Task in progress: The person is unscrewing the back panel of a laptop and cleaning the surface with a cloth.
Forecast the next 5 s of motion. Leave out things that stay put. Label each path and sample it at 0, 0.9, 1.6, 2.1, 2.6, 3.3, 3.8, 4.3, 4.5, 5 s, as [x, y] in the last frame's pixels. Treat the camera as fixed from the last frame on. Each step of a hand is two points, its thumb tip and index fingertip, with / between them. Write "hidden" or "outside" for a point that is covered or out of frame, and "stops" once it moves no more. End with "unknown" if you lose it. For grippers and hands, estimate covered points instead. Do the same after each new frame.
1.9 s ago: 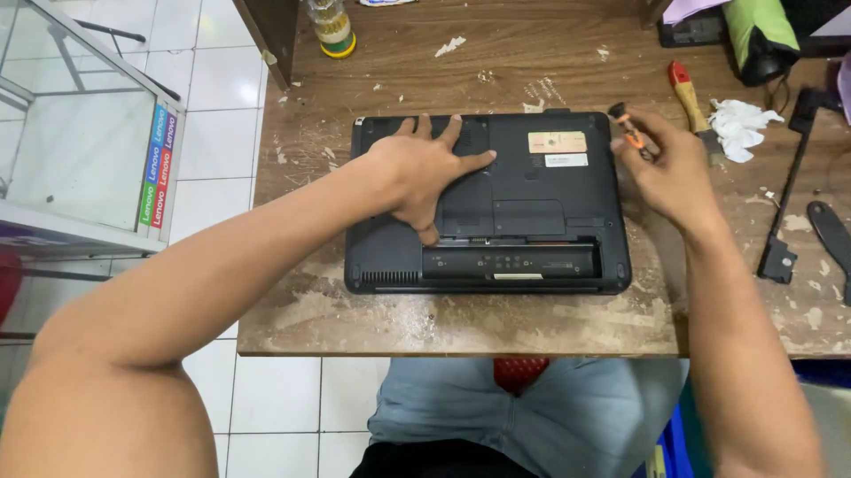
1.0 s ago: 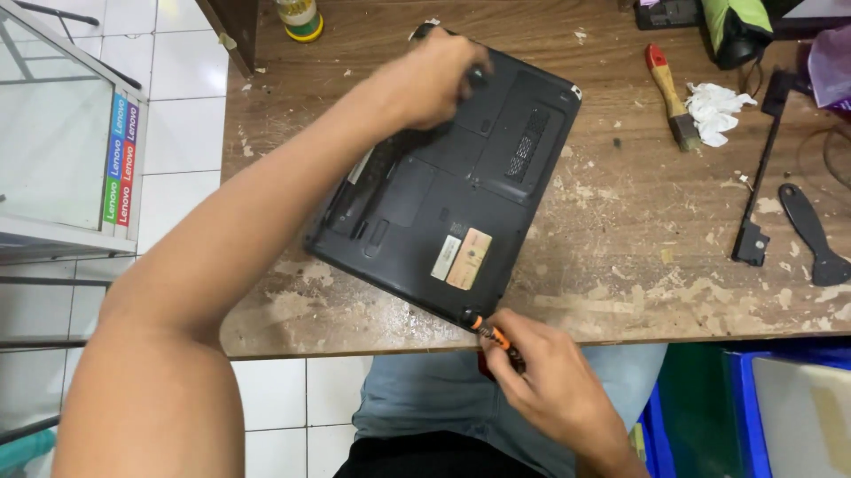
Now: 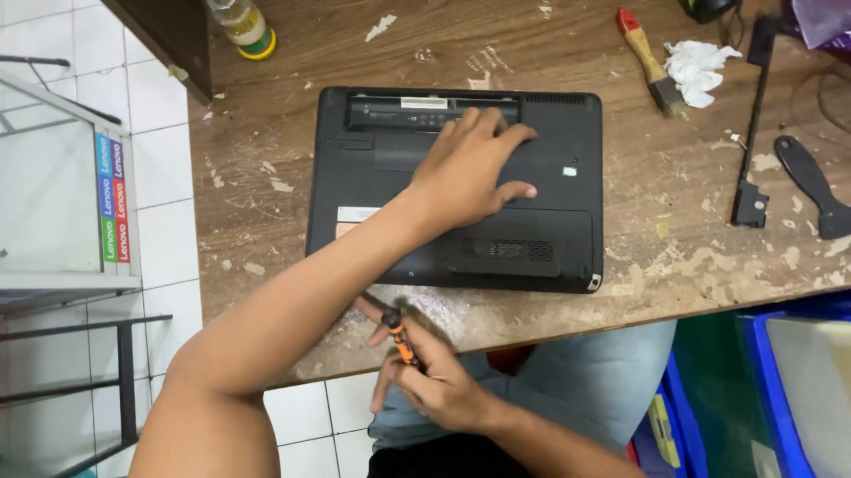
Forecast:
orange and black screwdriver: [404, 345] [687, 173] [651, 108] [658, 141] stops
wooden brush with red tip: [648, 60] [648, 60] [648, 60] [637, 113] [587, 158] [533, 64] [356, 87] [379, 105] [384, 109] [374, 125]
left hand: [532, 193]/[530, 130] [441, 137]/[425, 129] [436, 155]/[451, 157] [465, 190]/[435, 193] [460, 195]/[452, 191] [506, 285]/[555, 209] [507, 279]/[545, 218] [499, 278]/[535, 219] [492, 279]/[535, 222] [490, 278]/[531, 220]
right hand: [389, 364]/[372, 349] [665, 171]/[676, 161] [635, 73]/[645, 56] [556, 158]/[560, 148] [527, 172]/[536, 170] [474, 94]/[486, 86] [340, 115]/[352, 109] [326, 105]/[323, 102] [348, 118]/[330, 100] [323, 115]/[327, 98]

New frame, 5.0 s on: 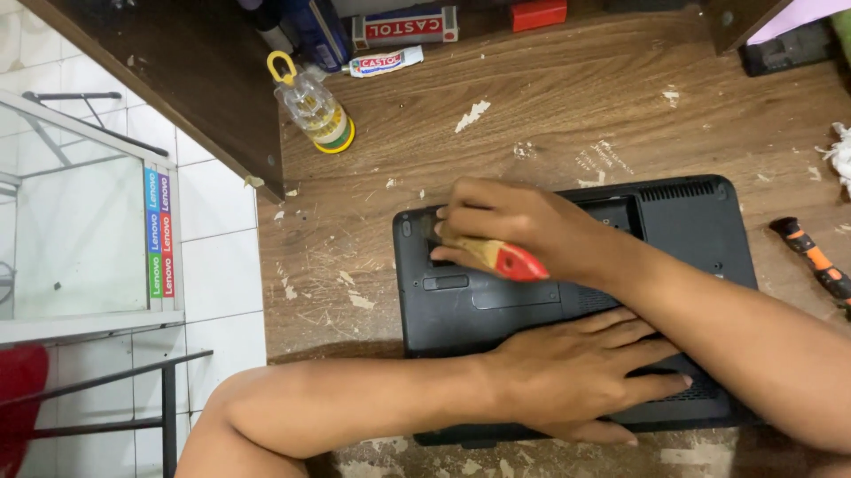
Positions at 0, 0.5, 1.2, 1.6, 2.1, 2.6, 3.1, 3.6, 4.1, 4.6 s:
wooden brush with red tip: [487, 252] [488, 225] [492, 205] [486, 208] [489, 181] [462, 236] [564, 138] [667, 140] [805, 153] [670, 268]
left hand: [626, 445]/[683, 380] [631, 447]/[686, 384] [636, 447]/[689, 384] [635, 447]/[685, 384] [643, 450]/[688, 381] [629, 440]/[681, 378] [630, 438]/[679, 380] [626, 445]/[678, 382] [627, 442]/[680, 382] [639, 443]/[684, 381]
right hand: [440, 261]/[448, 245] [438, 243]/[449, 227] [437, 223]/[448, 215] [440, 252]/[437, 235] [444, 212]/[478, 217] [442, 231]/[450, 220] [524, 161]/[539, 157] [621, 190]/[663, 188] [746, 127]/[772, 150] [624, 251]/[606, 228]

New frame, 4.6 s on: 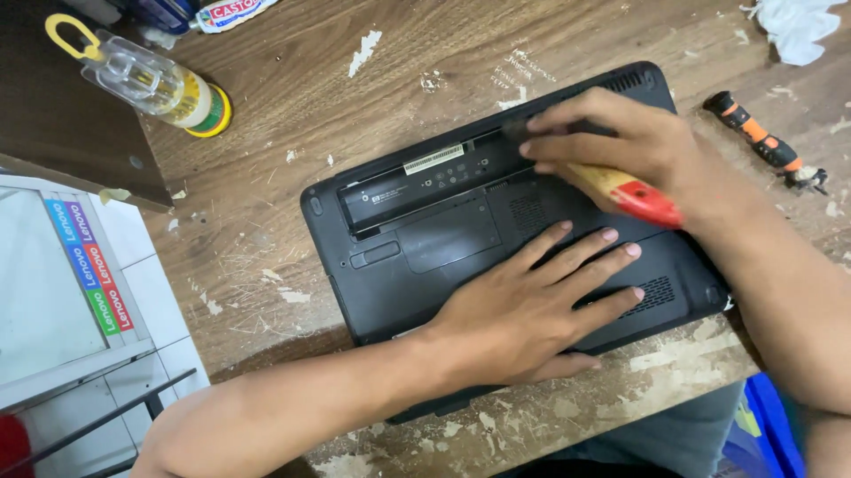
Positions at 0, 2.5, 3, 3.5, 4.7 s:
wooden brush with red tip: [598, 179] [752, 68] [720, 67] [697, 66] [639, 66]
crumpled white cloth: [798, 27] hidden hidden hidden [678, 113]
right hand: [549, 173]/[524, 151] [690, 106]/[680, 97] unknown

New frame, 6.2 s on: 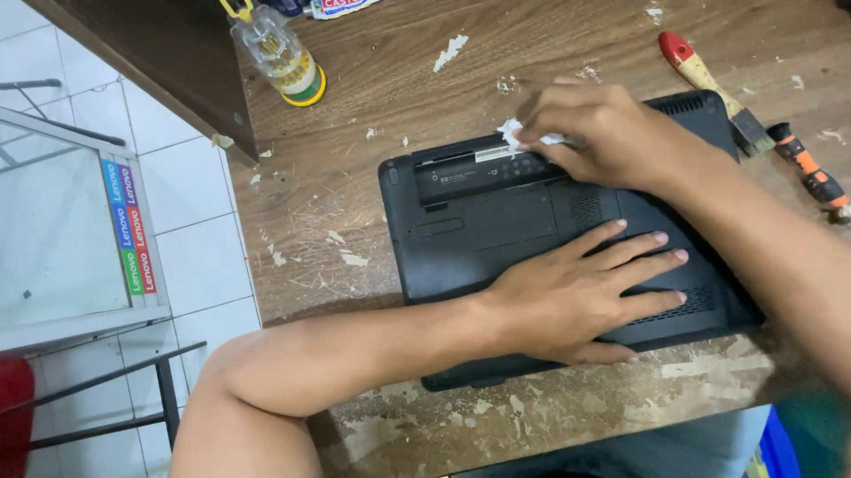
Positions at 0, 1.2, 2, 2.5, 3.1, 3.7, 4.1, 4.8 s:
crumpled white cloth: [527, 135] [493, 140] [466, 141] [394, 162] [395, 166] [391, 221] [392, 189] [411, 253]
left hand: [628, 358]/[677, 298] [631, 358]/[677, 297] [632, 353]/[670, 295] [637, 353]/[678, 293] [630, 350]/[660, 296] [639, 354]/[660, 302] [640, 354]/[660, 301] [640, 351]/[668, 301]
right hand: [529, 148]/[522, 139] [497, 152]/[491, 148] [479, 144]/[462, 142] [397, 166]/[389, 169] [390, 172]/[391, 175] [415, 224]/[403, 244] [405, 196]/[394, 198] [412, 250]/[400, 252]

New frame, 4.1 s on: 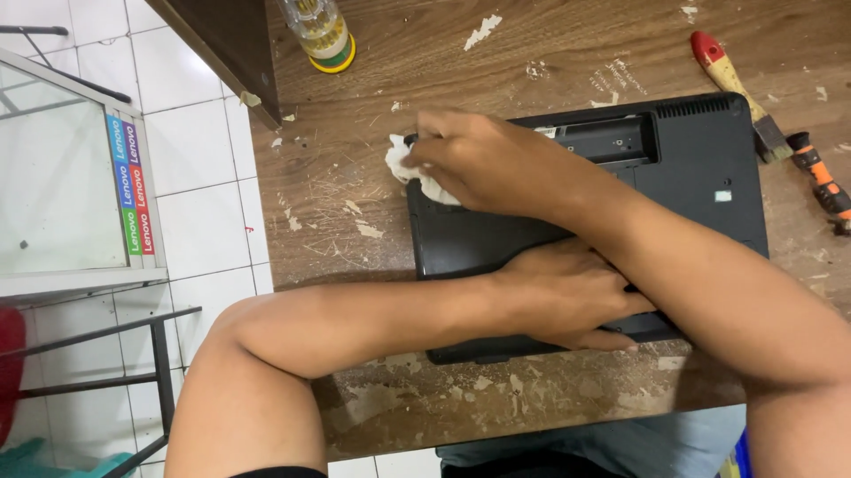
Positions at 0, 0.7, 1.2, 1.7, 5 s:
crumpled white cloth: [415, 170] [428, 234] [457, 251] [577, 229] [728, 191]
left hand: [643, 350]/[666, 301] [642, 348]/[674, 302] [637, 369]/[663, 337] [653, 385]/[650, 365] unknown
right hand: [428, 177]/[416, 179] [430, 231]/[418, 232] [457, 240]/[457, 241] [575, 218]/[576, 212] [735, 192]/[733, 180]

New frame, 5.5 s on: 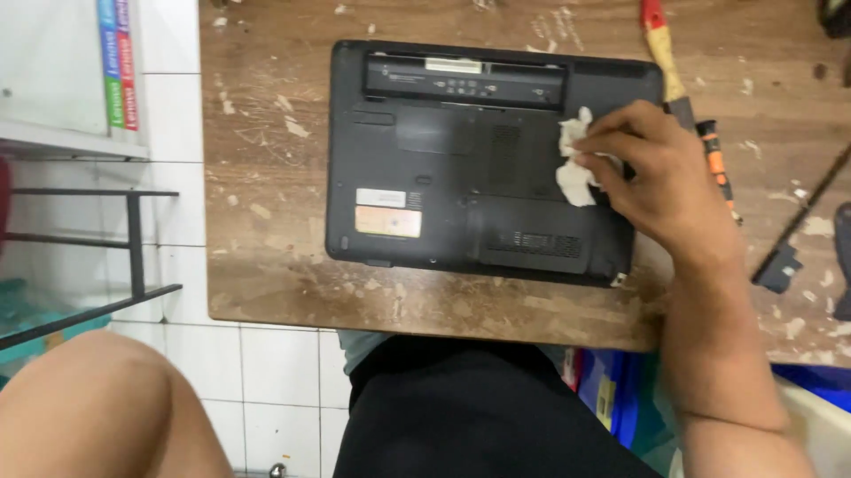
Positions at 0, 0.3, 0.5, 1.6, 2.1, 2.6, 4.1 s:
orange and black screwdriver: [715, 165] [715, 165] [715, 165] [715, 165] [715, 165] [715, 165] [632, 70]
crumpled white cloth: [576, 159] [502, 201] [431, 246] [565, 128] [594, 35] [581, 32] [812, 88]
right hand: [568, 153]/[567, 142] [520, 200]/[507, 190] [467, 264]/[444, 242] [570, 139]/[561, 137] [587, 56]/[574, 50] [561, 50]/[543, 54] [588, 59]/[610, 77]

